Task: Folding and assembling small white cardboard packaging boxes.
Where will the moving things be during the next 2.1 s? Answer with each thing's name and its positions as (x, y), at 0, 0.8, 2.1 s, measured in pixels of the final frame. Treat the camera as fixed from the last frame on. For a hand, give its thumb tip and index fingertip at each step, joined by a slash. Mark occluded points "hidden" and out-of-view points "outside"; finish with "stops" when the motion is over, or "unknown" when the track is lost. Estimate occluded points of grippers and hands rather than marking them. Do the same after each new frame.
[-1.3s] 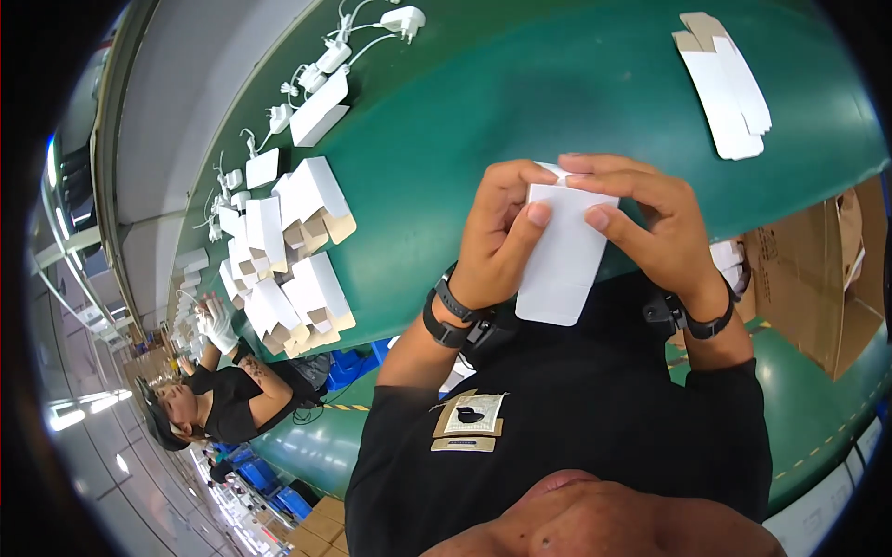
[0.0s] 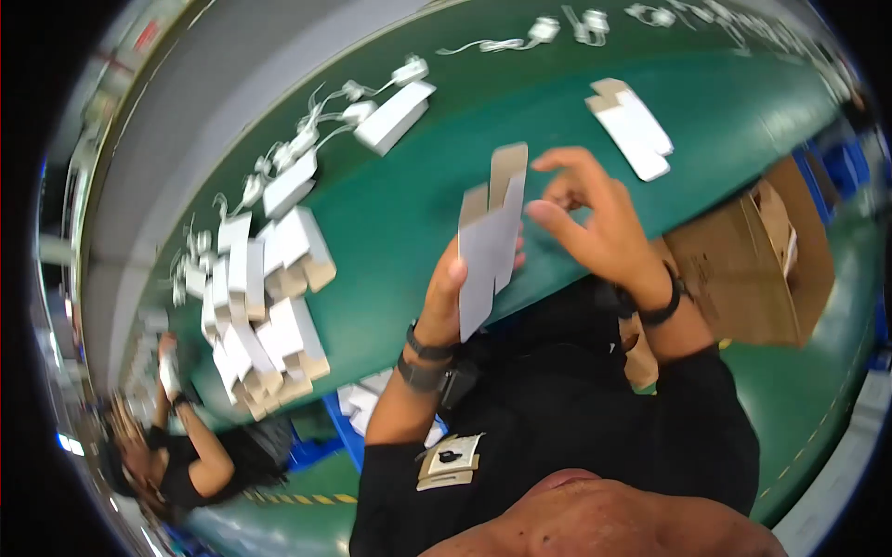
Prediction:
small white cardboard box: (489, 248) (525, 283) (501, 191)
left hand: (460, 258)/(497, 219) (502, 266)/(460, 214) (484, 161)/(467, 147)
right hand: (531, 224)/(534, 192) (532, 247)/(524, 212) (598, 160)/(598, 124)

